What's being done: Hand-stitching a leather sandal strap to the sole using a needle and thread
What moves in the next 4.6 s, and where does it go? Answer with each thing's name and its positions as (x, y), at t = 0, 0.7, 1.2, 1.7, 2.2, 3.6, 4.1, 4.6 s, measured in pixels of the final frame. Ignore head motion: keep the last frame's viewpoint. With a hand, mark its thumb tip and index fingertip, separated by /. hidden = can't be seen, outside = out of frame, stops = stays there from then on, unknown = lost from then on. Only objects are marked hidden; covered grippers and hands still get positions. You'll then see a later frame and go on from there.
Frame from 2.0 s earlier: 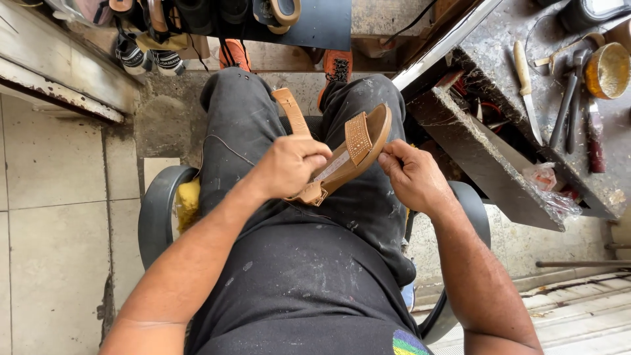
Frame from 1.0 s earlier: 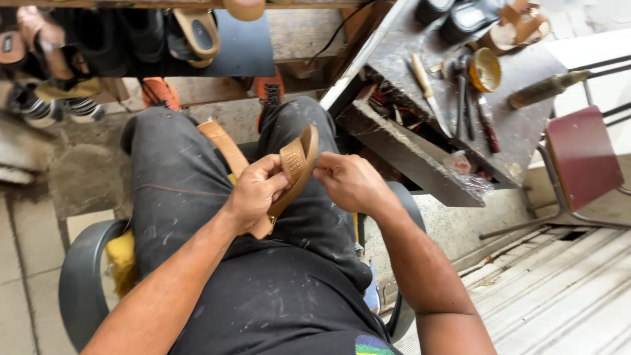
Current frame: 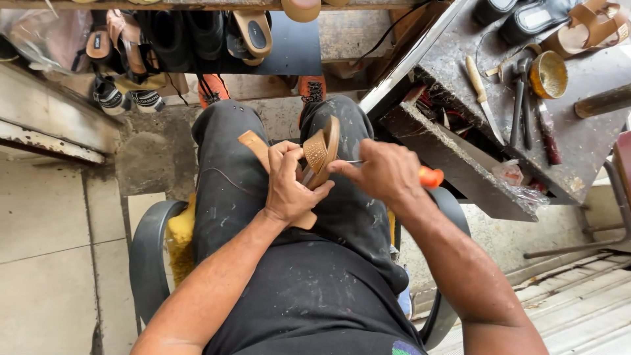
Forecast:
tan leather sandal with studded strap: (315, 166) (308, 161) (308, 158) (308, 158) (305, 161) (292, 168) stops
orange-handled stitching awl: (412, 174) (342, 242) stops
thin brown thread: (232, 182) (345, 158) (341, 154) (339, 155) (349, 156) (246, 160) (214, 224) (310, 153)
left hand: (337, 182)/(307, 155) (320, 175)/(294, 146) (322, 174)/(296, 147) (322, 177)/(300, 155) (315, 172)/(296, 157) (208, 173)/(200, 172) (141, 307)/(134, 284) (165, 191)/(121, 179)
right hand: (332, 167)/(369, 165) (350, 182)/(358, 174) (362, 157)/(374, 150) (383, 168)/(389, 161) (382, 173)/(372, 174) (408, 171)/(399, 184) (389, 151)/(386, 170) (332, 177)/(323, 187)

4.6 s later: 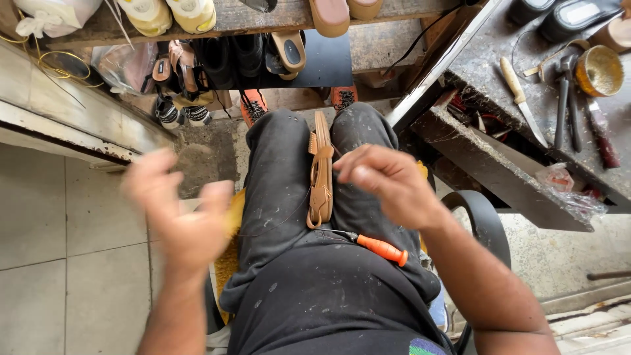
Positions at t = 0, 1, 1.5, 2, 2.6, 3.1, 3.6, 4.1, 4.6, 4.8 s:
tan leather sandal with studded strap: (321, 170) (330, 166) (328, 168) (330, 168) (334, 168) (356, 179) stops
orange-handled stitching awl: (369, 244) (379, 241) (374, 188) (369, 185) (374, 183) (419, 203) (403, 193) (396, 190) (391, 186) (389, 186)
thin brown thread: (336, 154) (379, 137) stops
left hand: (211, 184)/(179, 172) (327, 147)/(324, 123) (323, 152)/(321, 127) (325, 153)/(323, 127) (334, 167)/(332, 131) (354, 187)/(374, 144) (347, 188)/(370, 150) (344, 187)/(370, 149) (345, 202)/(342, 138) (346, 191)/(328, 138)
right hand: (354, 173)/(345, 182) (387, 258)/(376, 235) (380, 205)/(373, 175) (373, 198)/(368, 172) (381, 201)/(365, 177) (426, 210)/(411, 192) (412, 205)/(395, 187) (400, 201)/(381, 181) stops

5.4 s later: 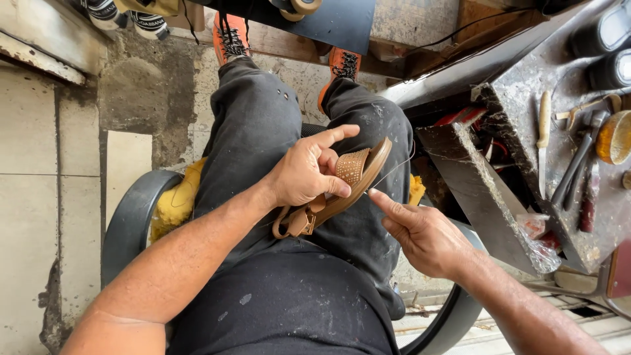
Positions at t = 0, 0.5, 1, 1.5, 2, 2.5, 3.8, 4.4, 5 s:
tan leather sandal with studded strap: (347, 187) (333, 180) (345, 184) (336, 218) (360, 199) (354, 200) (352, 181) (338, 167) (339, 168)
orange-handled stitching awl: (378, 199) hidden hidden hidden hidden hidden hidden (336, 245) (356, 273)
thin brown thread: (394, 168) (394, 168) (394, 168) (338, 170) (267, 173) (422, 177) (241, 197) (384, 164) (370, 171)
left hand: (349, 192)/(354, 128) (339, 183)/(353, 147) (351, 193)/(347, 134) (333, 224)/(334, 148) (208, 167)/(210, 165) (342, 199)/(343, 184) (359, 197)/(336, 180) (341, 189)/(326, 166) (344, 188)/(324, 169)
right hand: (387, 222)/(372, 188) (371, 208)/(355, 178) (378, 199)/(372, 194) (368, 216)/(372, 212) (387, 204)/(394, 200) (385, 201)/(393, 205) (363, 191)/(391, 198) (328, 271)/(333, 242) (361, 190)/(370, 189)

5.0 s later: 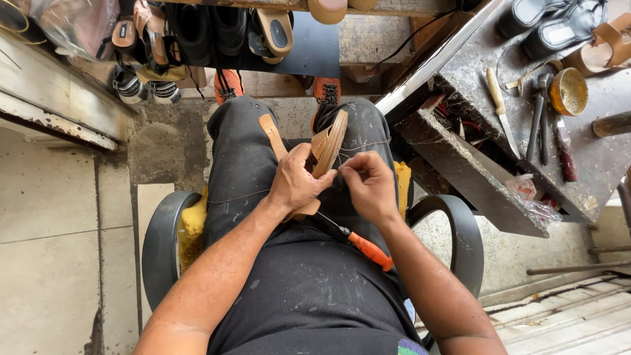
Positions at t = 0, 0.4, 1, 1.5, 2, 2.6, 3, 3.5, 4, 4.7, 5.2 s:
tan leather sandal with studded strap: (325, 156) (326, 156) (324, 157) (316, 159) (319, 160) (309, 167) (309, 167) (306, 161) (307, 164) (304, 168) (312, 169)
thin brown thread: (351, 154) (349, 155) (363, 178) (356, 140) (345, 143) (356, 146) (358, 145) (368, 146) (376, 146) (282, 180) (369, 161)
left hand: (333, 172)/(315, 161) (334, 175)/(316, 155) (331, 174)/(317, 161) (324, 169)/(303, 167) (328, 170)/(304, 170) (301, 159)/(283, 177) (133, 181)/(124, 171) (309, 160)/(315, 157) (296, 159)/(282, 164) (279, 184)/(269, 214) (230, 168)/(187, 126)
right hand: (346, 169)/(351, 165) (405, 174)/(400, 175) (382, 238)/(392, 227) (386, 147)/(397, 108) (355, 170)/(355, 114) (407, 151)/(414, 144) (421, 156)/(426, 146) (315, 145)/(328, 125) (303, 150)/(326, 148) (298, 157)/(322, 155) (310, 163)/(329, 164)

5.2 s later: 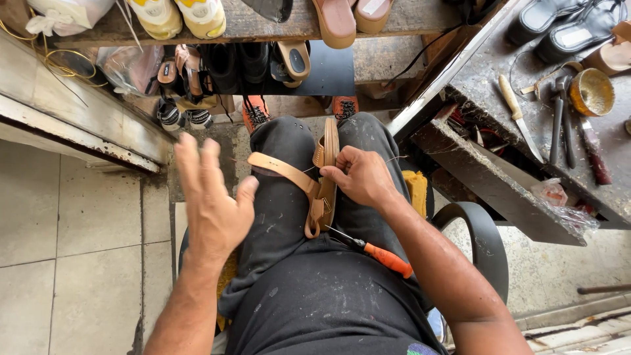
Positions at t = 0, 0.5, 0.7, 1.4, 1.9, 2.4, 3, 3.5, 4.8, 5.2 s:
tan leather sandal with studded strap: (325, 177) (343, 171) (340, 172) (334, 171) (334, 172) (336, 173) (336, 173) (335, 174) (345, 183) (345, 184)
orange-handled stitching awl: (376, 252) (376, 252) (376, 252) (376, 245) (375, 199) (371, 190) (369, 193) (365, 193) (406, 199) (399, 194)
left hand: (250, 177)/(213, 142) (349, 187)/(354, 143) (345, 170)/(347, 137) (326, 159)/(326, 132) (326, 160)/(325, 134) (328, 162)/(328, 136) (328, 163)/(328, 136) (330, 167)/(328, 136) (351, 191)/(359, 152) (348, 193)/(358, 154)
right hand: (323, 172)/(341, 172) (358, 181)/(362, 180) (377, 170)/(379, 157) (376, 254)/(375, 243) (373, 216)/(373, 193) (369, 201)/(373, 183) (365, 207)/(369, 185) (366, 206)/(361, 183) (411, 214)/(405, 200) (402, 208)/(396, 196)

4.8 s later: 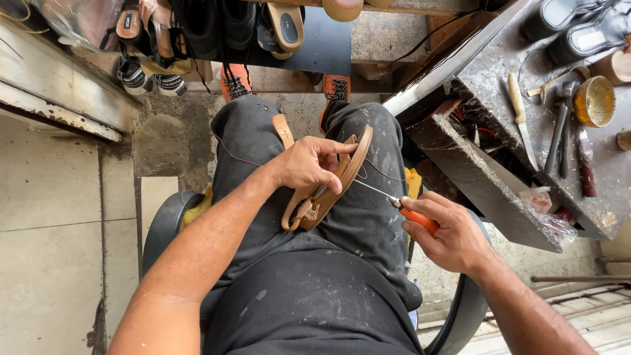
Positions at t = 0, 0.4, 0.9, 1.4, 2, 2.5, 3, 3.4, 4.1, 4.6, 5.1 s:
tan leather sandal with studded strap: (335, 179) (335, 181) (333, 179) (332, 181) (334, 175) (344, 179) (342, 181) (344, 180) (346, 179) stops
orange-handled stitching awl: (406, 212) (401, 206) (390, 199) (387, 202) (371, 184) stops
thin brown thread: (380, 172) (380, 172) (380, 172) (380, 172) (380, 172) (247, 171) (325, 181) (244, 177) (250, 180) stops
left hand: (342, 191)/(354, 147) (339, 193)/(353, 149) (336, 191)/(350, 152) (341, 195)/(345, 138) (335, 184)/(314, 135) (327, 197)/(329, 178) (296, 180)/(300, 180) (332, 180)/(333, 179) (353, 187)/(352, 177) (355, 195)/(355, 177) (352, 199)/(353, 172)
right hand: (406, 224)/(401, 207) (398, 217)/(393, 203) (384, 209)/(380, 195) (382, 214)/(381, 199) (365, 191)/(366, 180) (359, 200)/(372, 191) (357, 208)/(367, 190) (355, 208)/(366, 188) (354, 205)/(367, 189) (355, 200)/(370, 190) (355, 199)/(371, 189)

